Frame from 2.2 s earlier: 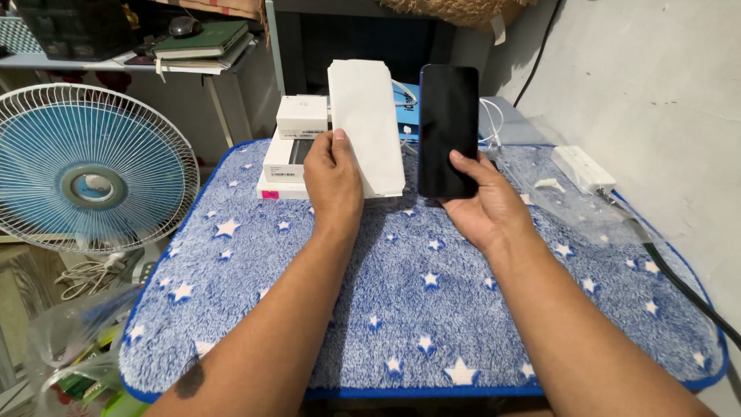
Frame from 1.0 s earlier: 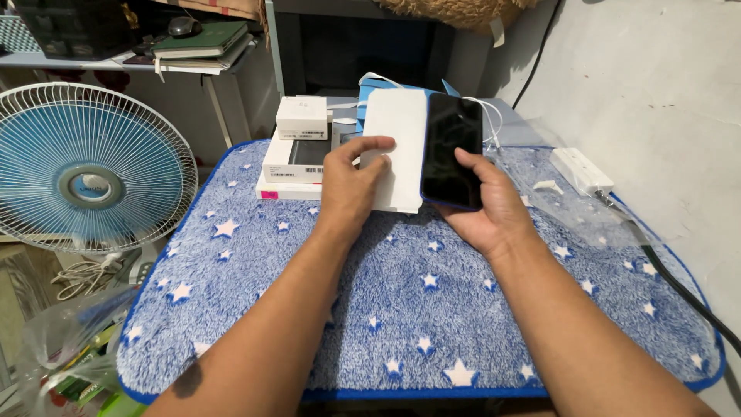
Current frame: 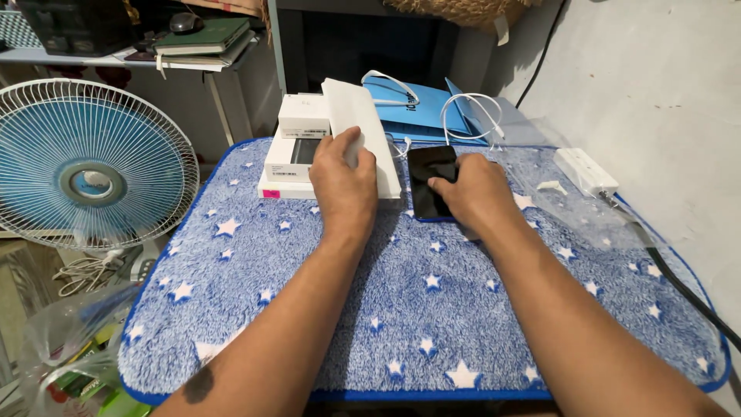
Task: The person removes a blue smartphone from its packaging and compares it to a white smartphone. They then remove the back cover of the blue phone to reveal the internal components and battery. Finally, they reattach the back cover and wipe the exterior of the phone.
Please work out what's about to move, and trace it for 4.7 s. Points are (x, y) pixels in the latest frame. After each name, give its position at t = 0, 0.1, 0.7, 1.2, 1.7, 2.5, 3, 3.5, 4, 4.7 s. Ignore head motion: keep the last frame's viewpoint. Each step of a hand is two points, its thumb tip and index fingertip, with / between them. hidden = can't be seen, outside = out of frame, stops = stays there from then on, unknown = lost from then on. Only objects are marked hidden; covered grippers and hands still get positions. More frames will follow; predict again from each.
blue smartphone: (433, 182) (431, 182) (421, 190) (421, 190) (421, 190) (421, 190) (421, 190) (421, 190) (438, 190) (451, 126)
white paper phone sleeve: (361, 137) (361, 136) (271, 113) (236, 123) (296, 131) (304, 149) stops
small white box: (303, 115) (303, 115) (303, 115) (286, 109) (329, 84) (294, 115) (307, 116) stops
left hand: (362, 148)/(357, 129) (365, 149)/(358, 130) (272, 125)/(276, 109) (235, 130)/(242, 123) (286, 138)/(283, 124) (294, 142)/(279, 132) (291, 122)/(267, 112) (397, 165)/(388, 147) (409, 199)/(400, 191) (407, 142)/(405, 136)
right hand: (432, 184)/(453, 178) (430, 184)/(451, 173) (331, 130)/(346, 104) (299, 134)/(307, 106) (347, 104)/(361, 81) (310, 136)/(317, 113) (353, 110)/(360, 87) (446, 171)/(459, 183) (436, 191)/(461, 193) (482, 128)/(446, 125)

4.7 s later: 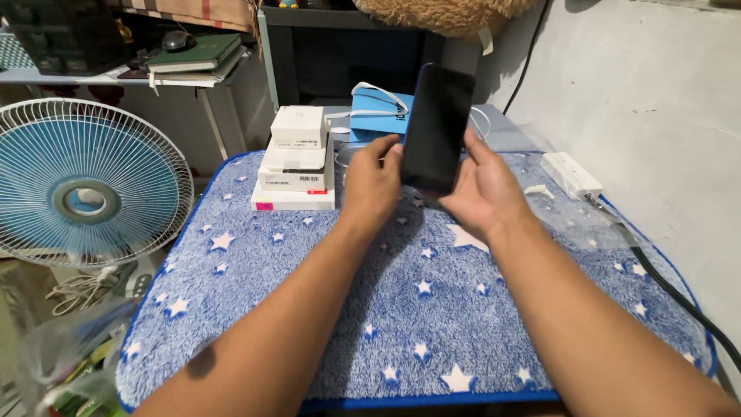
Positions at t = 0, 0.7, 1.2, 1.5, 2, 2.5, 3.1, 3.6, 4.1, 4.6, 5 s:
blue smartphone: (438, 129) (422, 144) (432, 135) (427, 113) (412, 136) (410, 138) (409, 140) (406, 141) (411, 135) stops
left hand: (396, 146)/(395, 140) (394, 149)/(402, 139) (431, 155)/(410, 134) (426, 158)/(424, 142) (389, 148)/(395, 146) (386, 147)/(397, 148) (385, 136)/(403, 148) (388, 133)/(403, 137) (407, 147)/(408, 133) (412, 153)/(407, 129) (413, 157)/(408, 131)
right hand: (469, 130)/(434, 128) (450, 129)/(418, 130) (462, 122)/(430, 122) (438, 123)/(434, 125) (436, 138)/(422, 137) (436, 140)/(423, 139) (435, 142)/(418, 146) (424, 151)/(412, 151) (424, 148)/(412, 141) stops

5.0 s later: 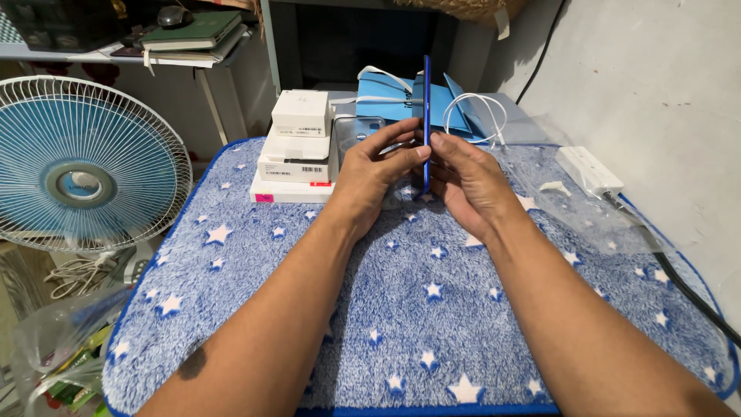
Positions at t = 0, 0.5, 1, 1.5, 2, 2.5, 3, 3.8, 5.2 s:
blue smartphone: (426, 124) (427, 125) (429, 126) (443, 127) (434, 126) (455, 129) (452, 134) (441, 128) (436, 128)
left hand: (424, 153)/(418, 123) (425, 153)/(419, 122) (428, 156)/(421, 122) (410, 148)/(414, 138) (407, 152)/(408, 135) (412, 143)/(415, 135) (413, 144)/(416, 129) (428, 166)/(410, 127) (422, 163)/(408, 125)
right hand: (439, 138)/(421, 136) (439, 139)/(423, 137) (442, 136)/(425, 135) (479, 134)/(451, 131) (469, 135)/(445, 129) (460, 144)/(446, 145) (497, 109)/(429, 134) (479, 122)/(440, 122) (471, 125)/(439, 123)

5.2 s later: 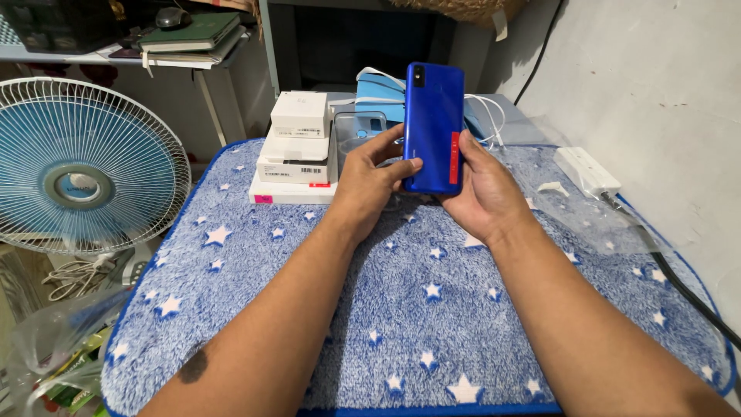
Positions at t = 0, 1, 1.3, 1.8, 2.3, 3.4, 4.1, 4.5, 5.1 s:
blue smartphone: (433, 129) (420, 131) (421, 131) (428, 135) (427, 136) (413, 145) (411, 149) (411, 148) (413, 144)
left hand: (419, 163)/(406, 126) (416, 159)/(407, 120) (429, 152)/(420, 121) (423, 153)/(424, 129) (421, 156)/(422, 130) (411, 137)/(410, 131) (413, 146)/(407, 136) (414, 150)/(410, 138) (417, 153)/(410, 139)
right hand: (468, 126)/(436, 124) (435, 151)/(432, 130) (429, 144)/(412, 144) (440, 136)/(423, 138) (441, 138)/(425, 137) (424, 156)/(404, 143) (421, 161)/(410, 148) (419, 167)/(409, 152) (418, 173)/(404, 154)

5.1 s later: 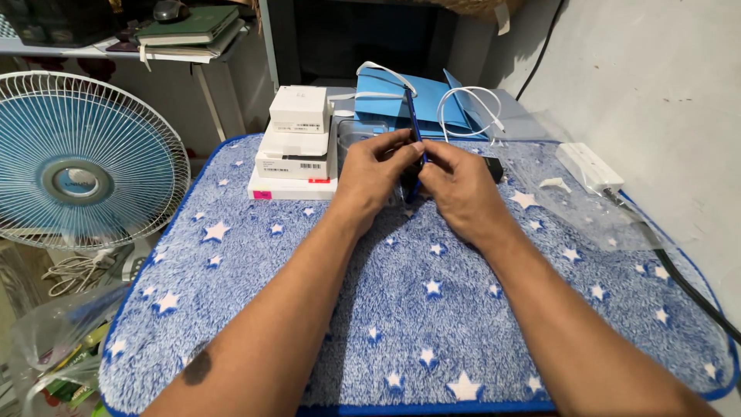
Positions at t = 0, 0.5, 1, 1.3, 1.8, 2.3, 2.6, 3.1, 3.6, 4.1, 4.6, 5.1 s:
blue smartphone: (415, 139) (413, 138) (418, 138) (416, 126) (414, 124) (419, 118) (417, 117) (413, 116) (393, 119) (397, 125) stops
left hand: (418, 148)/(411, 134) (415, 145)/(405, 132) (427, 146)/(423, 135) (424, 141)/(412, 115) (423, 142)/(409, 109) (426, 150)/(425, 129) (426, 157)/(407, 119) (417, 152)/(417, 124) (392, 130)/(397, 116) (394, 129)/(405, 127) (396, 129)/(405, 134) (393, 128)/(406, 139)
right hand: (419, 168)/(405, 149) (413, 172)/(410, 144) (424, 166)/(419, 140) (425, 157)/(422, 130) (421, 165)/(419, 129) (424, 167)/(426, 132) (426, 166)/(423, 124) (417, 172)/(414, 131) (415, 171)/(410, 143) (408, 187)/(407, 145) (408, 195)/(404, 138) (407, 196)/(402, 140)

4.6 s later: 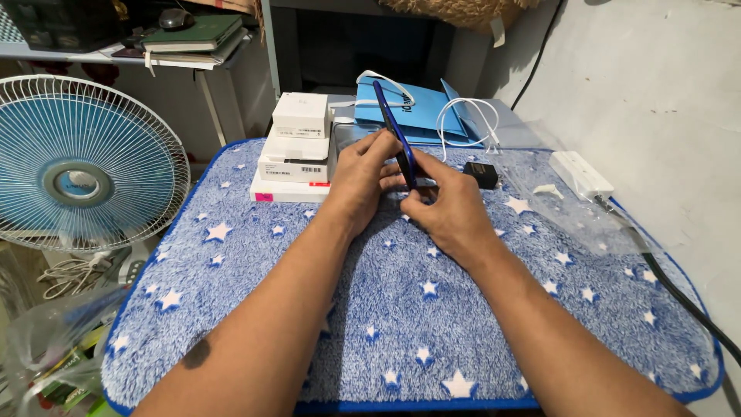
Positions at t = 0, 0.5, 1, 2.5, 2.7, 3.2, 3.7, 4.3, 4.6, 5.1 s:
blue smartphone: (395, 134) (394, 134) (393, 137) (389, 121) (398, 115) (402, 115) (383, 121) (381, 128) (384, 128) (389, 130)
left hand: (395, 136)/(404, 141) (393, 135)/(404, 145) (389, 132)/(402, 145) (401, 145)/(389, 114) (409, 153)/(397, 109) (409, 154)/(397, 109) (373, 129)/(396, 137) (365, 116)/(390, 132) (372, 118)/(392, 137) (375, 124)/(393, 135)
right hand: (407, 199)/(402, 144) (406, 200)/(401, 146) (404, 199)/(405, 144) (419, 167)/(409, 150) (415, 170)/(405, 154) (416, 172)/(407, 154) (420, 171)/(413, 162) (412, 178)/(407, 155) (410, 182)/(408, 154) (415, 188)/(409, 144)

